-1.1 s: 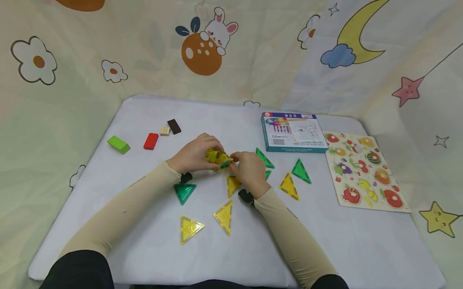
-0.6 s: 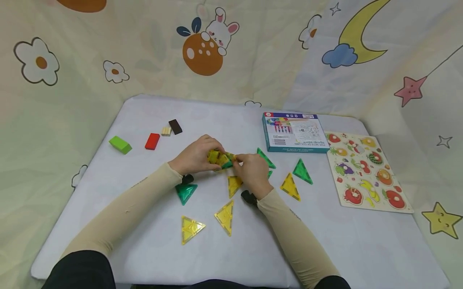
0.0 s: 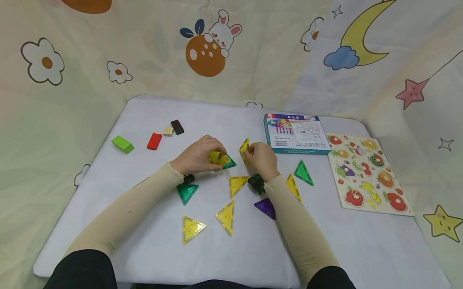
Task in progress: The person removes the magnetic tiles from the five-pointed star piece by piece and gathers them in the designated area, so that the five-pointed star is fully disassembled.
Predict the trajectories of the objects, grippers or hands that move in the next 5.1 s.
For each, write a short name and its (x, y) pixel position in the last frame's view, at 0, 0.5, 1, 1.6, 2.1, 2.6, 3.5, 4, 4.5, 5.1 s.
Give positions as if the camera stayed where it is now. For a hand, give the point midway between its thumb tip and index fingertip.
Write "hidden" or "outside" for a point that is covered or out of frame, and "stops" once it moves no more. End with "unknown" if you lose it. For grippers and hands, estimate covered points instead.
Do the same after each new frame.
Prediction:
yellow triangular magnetic tile: (223, 160) (223, 160) (220, 159) (219, 161) (220, 161) (223, 167) (222, 169) (220, 167) (215, 190) (212, 195)
green triangular magnetic tile: (229, 163) (229, 163) (223, 166) (221, 164) (221, 164) (222, 169) (214, 170) (206, 168) (176, 170) hidden
left hand: (225, 163) (225, 163) (221, 158) (212, 162) (212, 162) (213, 157) (217, 162) (205, 165) (177, 167) (207, 147)
right hand: (247, 154) (248, 151) (229, 163) (230, 164) (232, 165) (233, 168) (232, 169) (229, 164) (219, 184) (218, 176)

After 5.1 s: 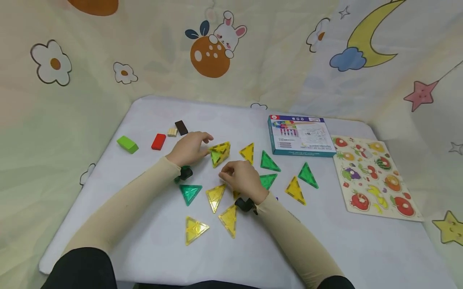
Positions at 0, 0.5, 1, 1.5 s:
yellow triangular magnetic tile: (221, 155) (221, 154) (225, 152) (227, 139)
left hand: (211, 148) (212, 159) (211, 163) (210, 165)
right hand: (221, 177) (224, 163) (230, 162) (233, 146)

